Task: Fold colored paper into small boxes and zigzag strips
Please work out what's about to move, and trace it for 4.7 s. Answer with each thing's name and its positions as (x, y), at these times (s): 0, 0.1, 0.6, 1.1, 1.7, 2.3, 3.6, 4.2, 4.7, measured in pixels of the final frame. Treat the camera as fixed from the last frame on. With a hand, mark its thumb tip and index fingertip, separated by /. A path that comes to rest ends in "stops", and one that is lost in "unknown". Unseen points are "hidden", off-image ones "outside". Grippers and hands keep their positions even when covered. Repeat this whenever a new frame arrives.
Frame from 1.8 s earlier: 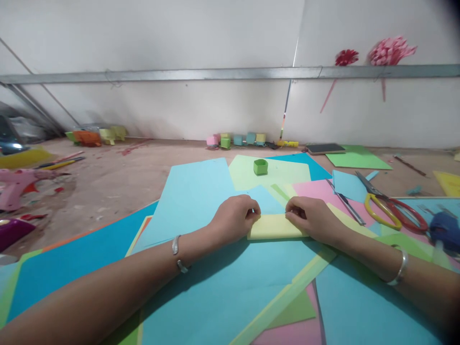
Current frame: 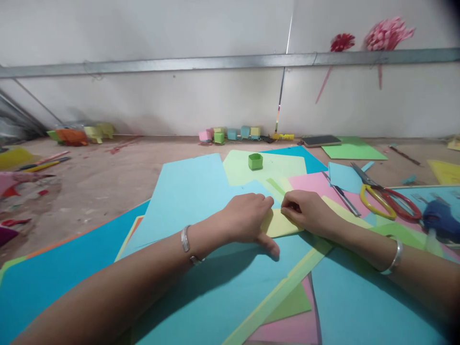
left hand: (283, 245)/(265, 219) (285, 228)/(265, 217) (283, 230)/(268, 215) (275, 239)/(266, 218) (286, 238)/(264, 224) (273, 241)/(260, 224) (265, 241)/(254, 223) (273, 227)/(255, 218) (271, 173)/(272, 184)
right hand: (288, 209)/(290, 214) (288, 209)/(290, 215) (286, 207)/(289, 213) (285, 208)/(288, 214) (284, 208)/(288, 214) (286, 208)/(289, 214) (289, 251)/(284, 253) (299, 211)/(300, 216) (293, 197)/(288, 206)

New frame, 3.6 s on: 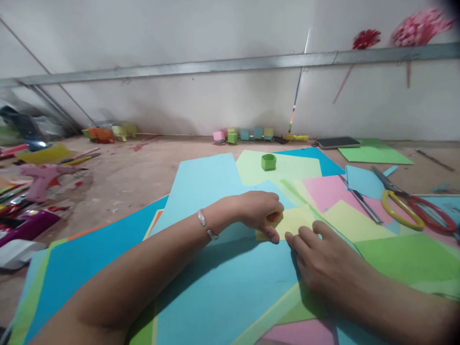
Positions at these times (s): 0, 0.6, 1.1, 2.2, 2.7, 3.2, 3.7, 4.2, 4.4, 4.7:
pale yellow paper square: (287, 223) (288, 225) (288, 221) (285, 195) (293, 192) (293, 198) (290, 204) (287, 215) stops
left hand: (279, 242)/(267, 223) (287, 229)/(269, 218) (287, 174)/(287, 185) (271, 188)/(275, 179) (282, 180)/(285, 185) (279, 191)/(284, 189) (276, 194)/(282, 195) (269, 208)/(272, 209) (268, 208)/(273, 206) (268, 208)/(280, 207)
right hand: (304, 254)/(298, 255) (314, 213)/(315, 219) (310, 199)/(304, 208) (303, 203)/(298, 206) (304, 193)/(306, 194) (310, 184)/(308, 183) (308, 190)/(309, 200) (301, 202)/(307, 210) (302, 202)/(307, 210) (301, 202)/(305, 207)

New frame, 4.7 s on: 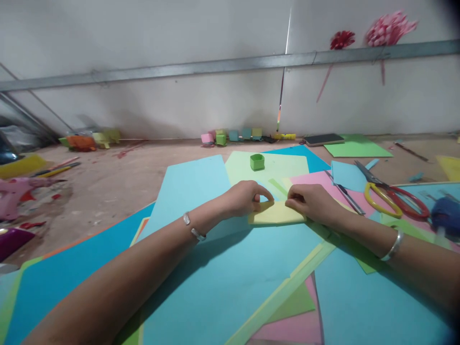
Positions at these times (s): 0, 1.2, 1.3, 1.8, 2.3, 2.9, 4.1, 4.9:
pale yellow paper square: (277, 214) (283, 213) (282, 214) (280, 215) (280, 216) (279, 216) (279, 230) (280, 231)
left hand: (257, 207)/(268, 206) (277, 217)/(271, 211) (277, 217)/(272, 212) (260, 227)/(271, 213) (266, 221)/(282, 214) (263, 223)/(282, 212) (272, 179)/(284, 179) (271, 230)/(262, 206)
right hand: (289, 200)/(293, 204) (289, 201)/(292, 205) (289, 201)/(291, 205) (289, 201)/(292, 205) (290, 198)/(294, 204) (291, 245)/(285, 245) (289, 205)/(276, 206) unknown

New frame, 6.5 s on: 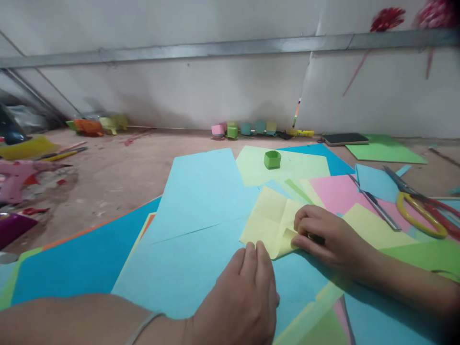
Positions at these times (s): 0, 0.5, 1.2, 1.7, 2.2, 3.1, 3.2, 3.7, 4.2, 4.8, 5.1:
left hand: (271, 285)/(272, 257) (270, 284)/(269, 266) (267, 288)/(268, 271) (270, 283)/(271, 268) (276, 275)/(280, 253) (276, 284)/(276, 254) (276, 283)/(273, 258) (274, 285)/(264, 280) (275, 264)/(263, 268) (266, 266)/(265, 263) (281, 303)/(266, 253)
right hand: (295, 232)/(307, 245) (292, 229)/(306, 243) (290, 228)/(306, 245) (290, 229)/(306, 244) (289, 229)/(305, 243) (300, 239)/(312, 231) (303, 238)/(314, 233) (305, 233)/(290, 235) (336, 221)/(307, 205) (303, 263)/(298, 276) (303, 248)/(305, 259)

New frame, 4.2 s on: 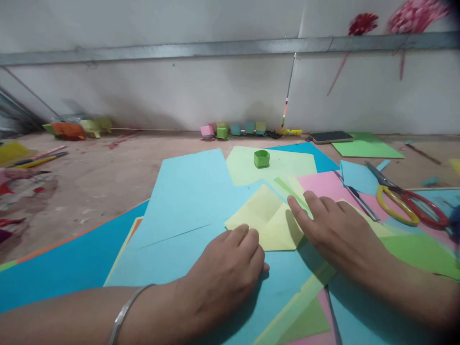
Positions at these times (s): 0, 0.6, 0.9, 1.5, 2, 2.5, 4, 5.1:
pale yellow paper square: (267, 221) (268, 224) (267, 226) (267, 227) (267, 226) (266, 225) (268, 223) (270, 237)
left hand: (264, 260)/(253, 264) (255, 263)/(256, 260) (271, 297)/(256, 250) (272, 309)/(259, 252) (268, 310)/(259, 252) (266, 313)/(255, 264) (266, 315)/(259, 264) (245, 258)/(247, 269)
right hand: (320, 215)/(294, 201) (290, 257)/(286, 270) (289, 242)/(291, 253) (275, 229)/(287, 238) (274, 232)/(290, 235) (274, 232)/(290, 234) (290, 233)/(302, 231) unknown

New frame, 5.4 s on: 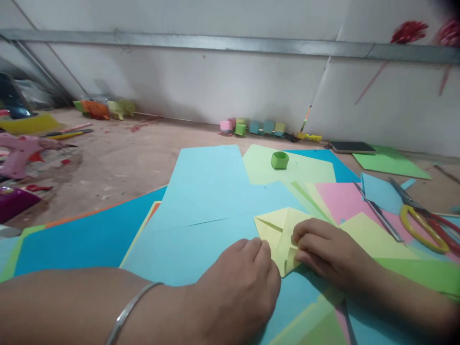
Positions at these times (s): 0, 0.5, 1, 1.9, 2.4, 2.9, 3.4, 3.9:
pale yellow paper square: (282, 238) (281, 235) (280, 235) (281, 233) (290, 240) (283, 227) (287, 241) (287, 242)
left hand: (260, 274)/(263, 278) (266, 283)/(269, 275) (268, 285)/(265, 285) (275, 333)/(267, 271) (279, 291)/(261, 279) (272, 254)/(265, 248) (279, 302)/(273, 273) (274, 302)/(272, 271)
right hand: (298, 247)/(304, 261) (290, 238)/(305, 250) (291, 237)/(305, 249) (291, 251)/(304, 244) (322, 227)/(303, 221) (315, 237)/(305, 242) (299, 253)/(313, 256) (297, 250)/(318, 260)

